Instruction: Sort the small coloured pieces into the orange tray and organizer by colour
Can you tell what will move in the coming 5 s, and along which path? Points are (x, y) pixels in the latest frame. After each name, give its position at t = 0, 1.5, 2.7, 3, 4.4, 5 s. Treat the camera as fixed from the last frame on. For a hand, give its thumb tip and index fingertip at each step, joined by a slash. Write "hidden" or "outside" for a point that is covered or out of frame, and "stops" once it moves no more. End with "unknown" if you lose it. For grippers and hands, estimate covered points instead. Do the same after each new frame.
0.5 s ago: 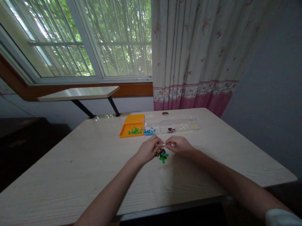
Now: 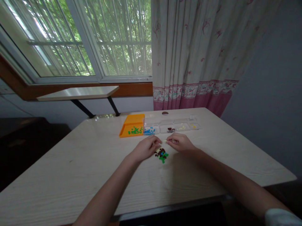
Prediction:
small pale yellow piece: (167, 142) (188, 122) hidden hidden hidden hidden
small green piece: hidden hidden hidden hidden (153, 133) (135, 128)
left hand: (159, 145)/(160, 145) (153, 150)/(156, 152) (164, 142)/(163, 143) (162, 142)/(163, 142) (152, 134)/(153, 134) (135, 128)/(134, 128)
right hand: (168, 141)/(167, 141) (189, 123)/(187, 122) (165, 143)/(164, 143) (166, 142)/(165, 142) (168, 149)/(165, 150) (168, 150)/(164, 150)

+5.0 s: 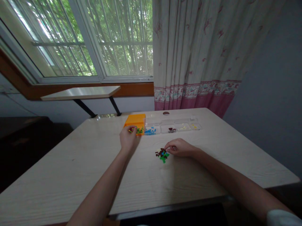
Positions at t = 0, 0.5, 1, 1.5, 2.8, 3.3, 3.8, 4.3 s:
small dark brown piece: hidden hidden hidden hidden (164, 143) (166, 139) (176, 128) (176, 127)
left hand: (136, 127)/(136, 128) (135, 129)/(136, 129) (159, 145)/(162, 146) (159, 148)/(164, 149) (164, 145)/(163, 144) (159, 144)/(161, 142) (155, 147)/(156, 148) (152, 150)/(154, 153)
right hand: (169, 150)/(165, 150) (170, 150)/(166, 151) (168, 152)/(166, 151) (167, 148)/(166, 149) (166, 145)/(165, 142) (169, 140)/(168, 139) (179, 130)/(178, 128) (179, 129)/(178, 127)

